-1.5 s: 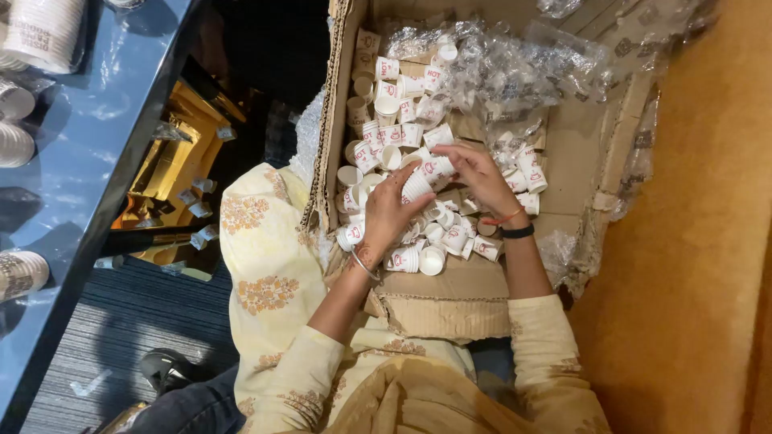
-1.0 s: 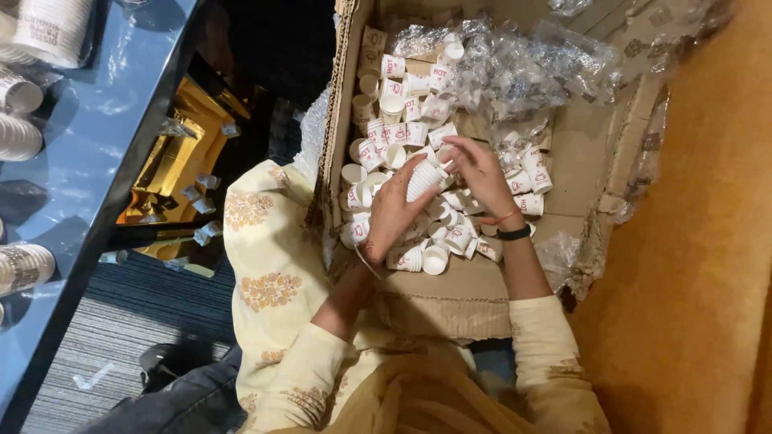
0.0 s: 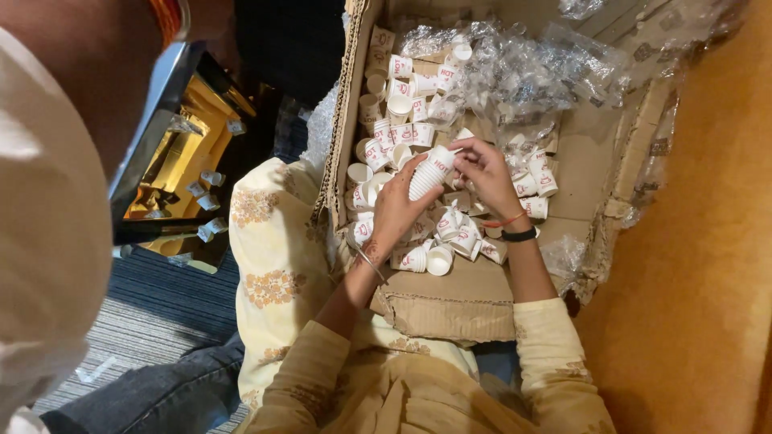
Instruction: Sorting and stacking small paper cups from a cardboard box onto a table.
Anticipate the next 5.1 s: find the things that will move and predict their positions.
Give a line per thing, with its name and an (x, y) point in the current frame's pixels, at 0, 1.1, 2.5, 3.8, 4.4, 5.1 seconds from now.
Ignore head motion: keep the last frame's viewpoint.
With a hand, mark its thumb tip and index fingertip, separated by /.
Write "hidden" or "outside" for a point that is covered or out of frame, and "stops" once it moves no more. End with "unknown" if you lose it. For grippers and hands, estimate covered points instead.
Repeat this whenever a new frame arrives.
tall stack of white paper cups: (429, 174) (411, 170) (405, 159) (514, 131) (573, 134) (565, 145)
left hand: (442, 190)/(424, 154) (426, 176)/(403, 143) (412, 167)/(397, 146) (478, 168)/(458, 143) (457, 119)/(461, 97) (427, 162)/(433, 164)
right hand: (458, 160)/(454, 147) (464, 148)/(463, 150) (434, 180)/(429, 165) (483, 174)/(539, 90) (521, 151)/(627, 120) (522, 153)/(629, 131)

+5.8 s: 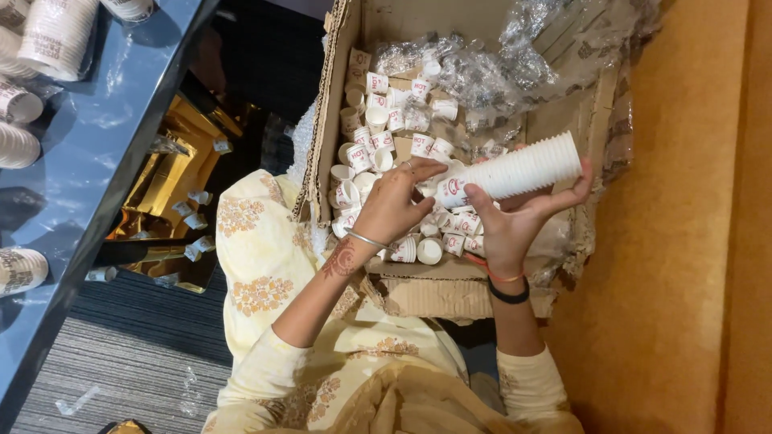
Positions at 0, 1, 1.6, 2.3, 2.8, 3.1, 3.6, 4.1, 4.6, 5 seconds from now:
tall stack of white paper cups: (513, 172) (457, 185) (443, 193) (446, 215) (438, 213) (434, 212) (450, 190) (164, 266) outside outside
left hand: (430, 199)/(446, 166) (432, 206)/(445, 160) (449, 198)/(459, 173) (465, 225)/(458, 198) (458, 221)/(449, 181) (452, 222)/(447, 163) (375, 182)/(393, 141) (218, 249)/(176, 247) (26, 334)/outside (1, 291)/outside
right hand: (470, 185)/(579, 162) (477, 212)/(471, 186) (459, 206)/(450, 192) (474, 207)/(486, 169) (450, 206)/(471, 159) (445, 206)/(465, 159) (488, 172)/(513, 136) (398, 202)/(402, 177) (404, 209)/(402, 191) (406, 211)/(405, 195)

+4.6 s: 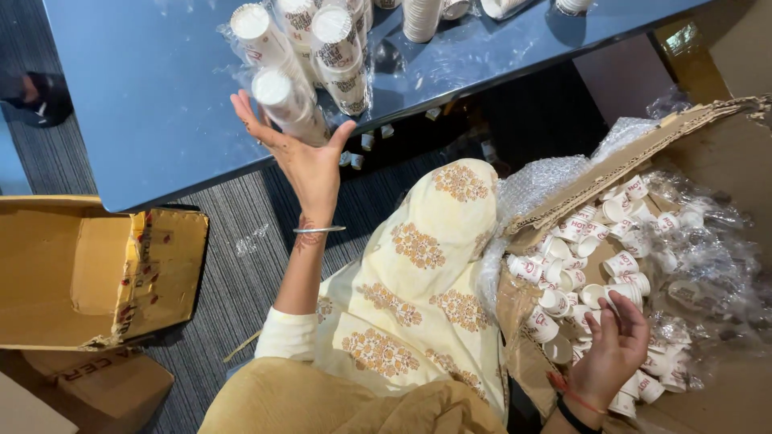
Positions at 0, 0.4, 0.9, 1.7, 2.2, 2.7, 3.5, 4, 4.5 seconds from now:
tall stack of white paper cups: (289, 106) (310, 65) (322, 4) hidden hidden hidden hidden hidden hidden
crumpled clear plastic wrappers: (712, 259) (712, 259) (712, 259) (712, 259) (712, 259) (753, 305) hidden hidden hidden
plastic-wrapped cup stack: (262, 43) (261, 17) hidden hidden hidden hidden hidden hidden hidden
plastic-wrapped cup stack: (340, 60) (353, 42) (364, 8) hidden hidden hidden hidden hidden hidden
plastic-wrapped cup stack: (299, 24) (308, 8) hidden hidden hidden hidden hidden hidden hidden
left hand: (353, 120)/(238, 101) (375, 86)/(253, 65) (381, 28)/outside (606, 258)/(556, 187) (628, 302)/(633, 245) (624, 298)/(643, 248) (627, 301)/(643, 252) stops
right hand: (608, 312)/(622, 300) (604, 313)/(616, 303) (603, 311)/(615, 300) (721, 375)/(739, 360) (673, 310)/(764, 310) (708, 302)/(760, 293) unknown

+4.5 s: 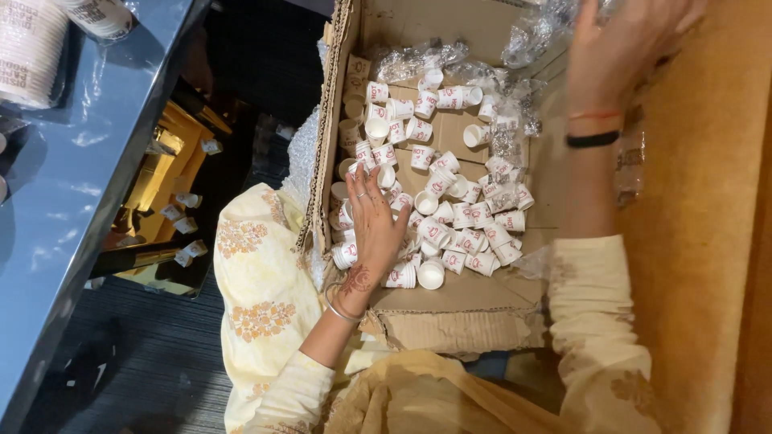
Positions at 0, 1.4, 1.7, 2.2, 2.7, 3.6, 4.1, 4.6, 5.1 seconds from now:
left hand: (409, 205)/(377, 166) (407, 200)/(379, 164) (405, 197)/(377, 164) (403, 189)/(386, 164) (400, 185)/(385, 162) (419, 209)/(406, 183) (422, 218)/(411, 198) (406, 198)/(412, 188) (400, 193)/(411, 190)

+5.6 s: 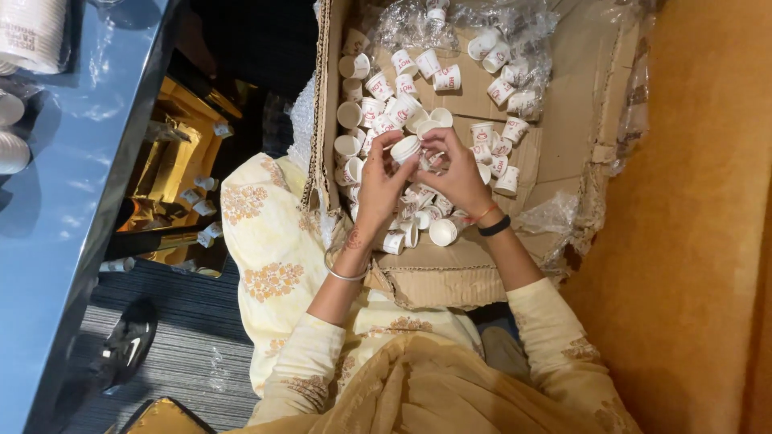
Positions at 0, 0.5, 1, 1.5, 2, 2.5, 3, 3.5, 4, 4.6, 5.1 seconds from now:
short stack of white paper cups: (405, 149) (389, 151) (414, 168) (422, 173) (414, 167) (412, 166) (414, 170) (409, 164) (389, 154) (413, 167) (417, 180)
left hand: (412, 157)/(400, 137) (404, 159)/(383, 127) (436, 181)/(415, 145) (440, 187)/(417, 155) (434, 173)/(419, 146) (430, 175)/(413, 145) (431, 184)/(416, 150) (422, 165)/(402, 134) (405, 152)/(382, 129) (426, 181)/(409, 146) (426, 196)/(419, 157)
right hand: (414, 175)/(420, 141) (427, 212)/(415, 175) (453, 139)/(463, 124) (439, 153)/(432, 148) (462, 145)/(475, 122) (471, 188)/(475, 162) (468, 156)/(457, 138) (431, 175)/(418, 154) (422, 192)/(418, 183) (451, 148)/(442, 148) (443, 164)/(433, 169)

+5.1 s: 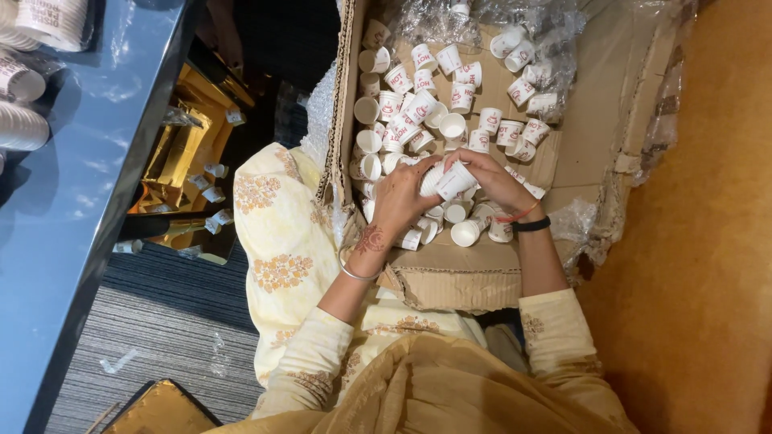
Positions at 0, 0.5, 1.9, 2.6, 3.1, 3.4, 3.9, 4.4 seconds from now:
short stack of white paper cups: (434, 180) (440, 176) (427, 163) (408, 152) (428, 167) (432, 165) (420, 149) (429, 161)
left hand: (443, 196)/(438, 157) (450, 195)/(444, 151) (438, 180)/(426, 139) (427, 160)/(401, 129) (436, 175)/(421, 133) (442, 183)/(430, 141) (430, 163)/(410, 124) (437, 179)/(426, 135)
right hand: (461, 165)/(451, 169) (457, 158)/(445, 144) (508, 124)/(478, 124) (456, 165)/(466, 137) (471, 142)/(476, 142) (459, 147)/(452, 153) (437, 218)/(442, 194) (490, 158)/(486, 145)

